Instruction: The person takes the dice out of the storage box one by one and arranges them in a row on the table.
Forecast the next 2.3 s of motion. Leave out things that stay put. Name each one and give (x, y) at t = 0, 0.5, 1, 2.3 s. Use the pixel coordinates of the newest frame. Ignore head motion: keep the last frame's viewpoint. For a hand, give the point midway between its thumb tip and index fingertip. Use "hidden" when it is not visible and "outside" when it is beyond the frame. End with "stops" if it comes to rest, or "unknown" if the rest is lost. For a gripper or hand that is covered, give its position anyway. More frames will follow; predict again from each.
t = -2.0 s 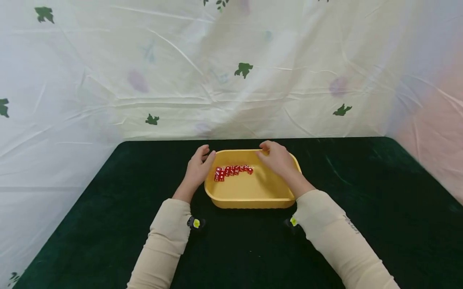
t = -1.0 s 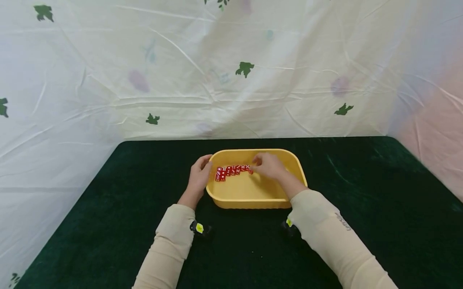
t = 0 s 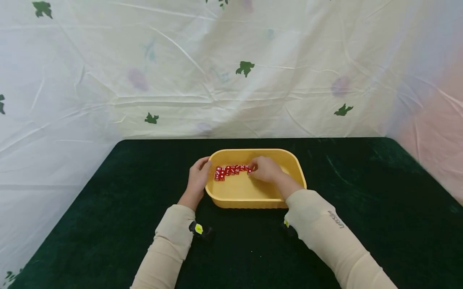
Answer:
red die with white pips: (250, 169) (250, 169) (251, 167) (288, 144)
right hand: (250, 172) (250, 172) (250, 170) (288, 145)

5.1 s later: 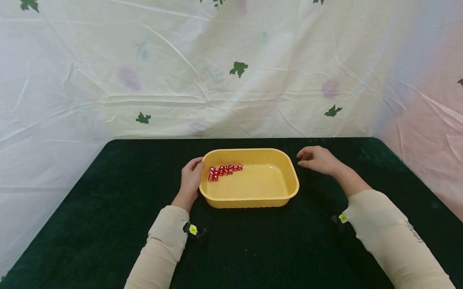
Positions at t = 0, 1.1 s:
right hand: (299, 160) (264, 143)

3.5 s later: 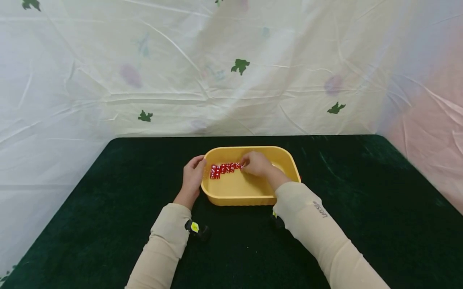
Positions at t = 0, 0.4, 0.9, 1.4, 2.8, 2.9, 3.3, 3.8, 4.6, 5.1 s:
red die with white pips: (242, 165) (243, 166) (243, 163) (249, 153) (301, 159) (303, 162) (305, 170) (304, 176) stops
right hand: (242, 167) (242, 168) (242, 165) (249, 155) (301, 160) (303, 163) (304, 170) (304, 175) stops

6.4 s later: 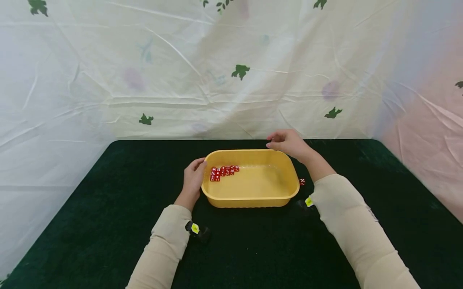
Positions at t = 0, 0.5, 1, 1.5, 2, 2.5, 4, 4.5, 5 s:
red die with white pips: (237, 169) (237, 169) (237, 169) (237, 169) (236, 169) (237, 170) (242, 160) (262, 146) (290, 144)
right hand: (267, 143) (245, 150) (240, 160) (239, 165) (238, 168) (238, 170) (243, 161) (262, 148) (290, 145)

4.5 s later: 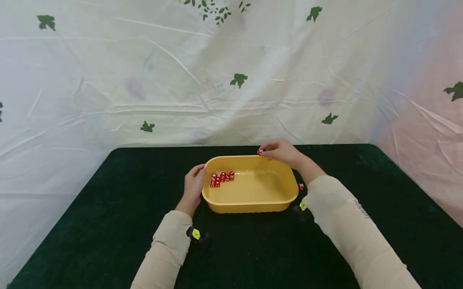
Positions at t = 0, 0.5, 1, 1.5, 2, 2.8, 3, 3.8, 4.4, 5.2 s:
red die with white pips: (260, 151) (288, 149) (303, 166) (308, 178) (309, 183) (306, 186) stops
right hand: (261, 153) (288, 150) (304, 166) (308, 178) (310, 182) (307, 183) (308, 178) (274, 148) (242, 160) (234, 173)

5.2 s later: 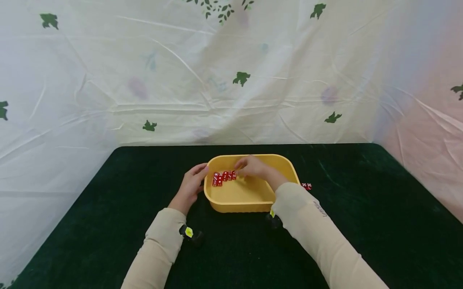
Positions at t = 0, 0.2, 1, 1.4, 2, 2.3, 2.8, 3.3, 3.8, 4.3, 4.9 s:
red die with white pips: (234, 173) (234, 173) (234, 173) (235, 174) (235, 179) (236, 177) (239, 168) (254, 157) (283, 151) (302, 160) (315, 175)
right hand: (236, 171) (236, 174) (235, 174) (235, 175) (235, 180) (235, 178) (238, 168) (254, 157) (282, 153) (302, 161) (315, 175)

